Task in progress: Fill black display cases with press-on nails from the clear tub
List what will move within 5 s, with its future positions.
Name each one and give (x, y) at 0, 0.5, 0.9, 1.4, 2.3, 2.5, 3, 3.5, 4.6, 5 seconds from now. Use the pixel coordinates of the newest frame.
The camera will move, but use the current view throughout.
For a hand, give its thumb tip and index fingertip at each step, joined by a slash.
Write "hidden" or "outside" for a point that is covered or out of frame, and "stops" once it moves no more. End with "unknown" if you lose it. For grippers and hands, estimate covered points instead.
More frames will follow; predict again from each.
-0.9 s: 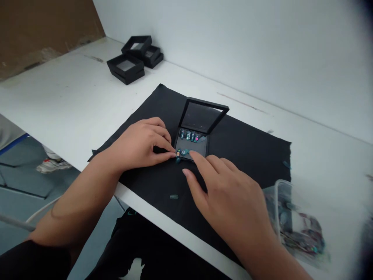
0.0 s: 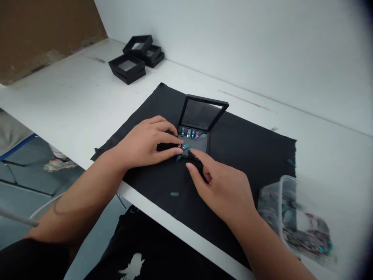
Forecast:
left hand: (182, 151)/(183, 144) (182, 151)/(185, 142) (180, 147)/(180, 137) (183, 145)/(182, 141) (183, 149)/(181, 141) (182, 148)/(181, 142) (184, 161)/(179, 154) (181, 170)/(181, 163) (183, 154)/(184, 148) (181, 152)/(183, 140)
right hand: (191, 164)/(191, 150) (193, 158)/(193, 147) (194, 150)/(196, 151) (198, 152)/(197, 147) (199, 145)/(200, 148) (198, 144)/(199, 149) (196, 144)/(200, 148) (200, 152)/(190, 139) (190, 147)/(194, 150) (196, 143)/(194, 144)

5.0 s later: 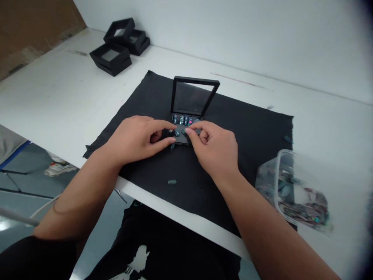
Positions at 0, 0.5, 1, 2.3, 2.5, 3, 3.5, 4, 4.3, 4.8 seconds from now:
plain teal press-on nail: (173, 146) (173, 146) (173, 146) (158, 138) hidden hidden hidden hidden (188, 160) (189, 155)
left hand: (174, 141)/(176, 129) (172, 138)/(174, 125) (172, 137)/(177, 128) (161, 144)/(160, 134) (159, 139)/(156, 131) (157, 137)/(152, 137) (157, 134)/(150, 136) (192, 145)/(182, 160) (191, 148)/(179, 160) (190, 141)/(177, 166)
right hand: (189, 130)/(188, 131) (193, 130)/(190, 127) (191, 129)/(192, 129) (198, 131)/(196, 134) (198, 133)/(195, 135) (198, 134)/(195, 136) (199, 134)/(195, 136) (195, 138)/(191, 138) (198, 150)/(191, 140) (186, 159)/(182, 149)

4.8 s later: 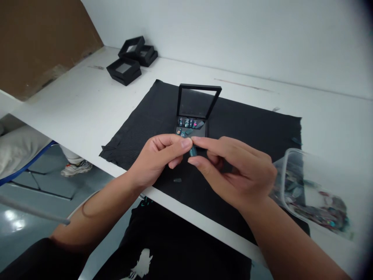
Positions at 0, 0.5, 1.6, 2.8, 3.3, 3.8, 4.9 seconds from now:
plain teal press-on nail: (193, 151) (200, 137) (196, 149) (195, 160) (199, 152) (204, 140) (197, 132)
left hand: (194, 138)/(182, 162) (186, 129)/(190, 155) (194, 154)/(203, 144) (193, 161)/(204, 154) (193, 158)/(197, 156) (175, 136)/(173, 135) (178, 146)/(176, 144)
right hand: (190, 155)/(186, 145) (198, 143)/(200, 134) (194, 158)/(196, 141) (192, 163)/(193, 148) (196, 155)/(195, 144) (204, 145)/(206, 139) (199, 131)/(198, 128)

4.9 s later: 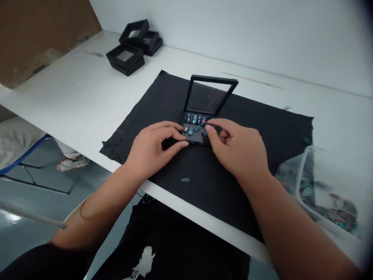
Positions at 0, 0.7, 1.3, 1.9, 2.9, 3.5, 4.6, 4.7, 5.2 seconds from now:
left hand: (187, 143)/(184, 142) (186, 144)/(182, 142) (188, 145)/(183, 144) (187, 144)/(182, 144) (194, 149)/(190, 149) (202, 152)/(199, 152) (185, 128)/(178, 128) (186, 130)/(181, 129) (194, 138)/(191, 137)
right hand: (209, 128)/(207, 124) (210, 135)/(210, 132) (206, 136)/(195, 127) (210, 136)/(201, 128) (214, 134)/(202, 131) (218, 141)/(205, 134) (215, 130)/(216, 119) (213, 130)/(213, 120) (212, 132)/(206, 118)

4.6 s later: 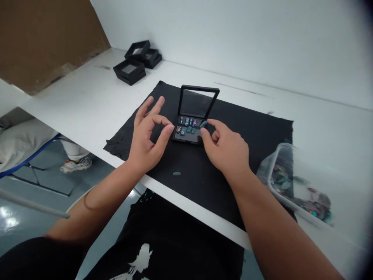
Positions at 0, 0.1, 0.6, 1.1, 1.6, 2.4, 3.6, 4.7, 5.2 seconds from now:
glossy gray-teal press-on nail: hidden hidden hidden hidden (185, 147) (188, 148) hidden hidden (182, 153)
left hand: (174, 127)/(170, 127) (176, 129)/(172, 128) (183, 136)/(181, 135) (191, 140)/(185, 144) (188, 143)/(182, 155) (189, 152)/(187, 153) (152, 140)/(154, 128) (177, 157)/(181, 156) (178, 157)/(179, 154)
right hand: (204, 131)/(206, 122) (203, 131)/(205, 123) (201, 132)/(197, 121) (189, 146)/(184, 132) (186, 151)/(180, 141) (189, 149)/(183, 142) (194, 146)/(188, 143) (178, 159)/(176, 150) (179, 158)/(178, 148)

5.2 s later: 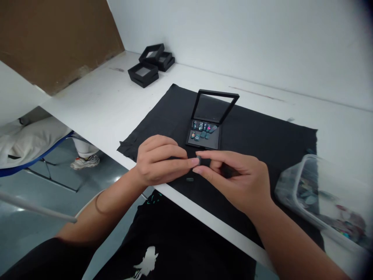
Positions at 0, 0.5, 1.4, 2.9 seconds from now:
glossy gray-teal press-on nail: (200, 160) (228, 151) (212, 136) (213, 137)
left hand: (195, 163)/(197, 161) (190, 144)/(190, 129) (193, 149)/(195, 133) (196, 153)/(187, 125)
right hand: (196, 164)/(195, 154) (218, 155)/(214, 144) (215, 133)/(213, 126) (240, 123)/(233, 115)

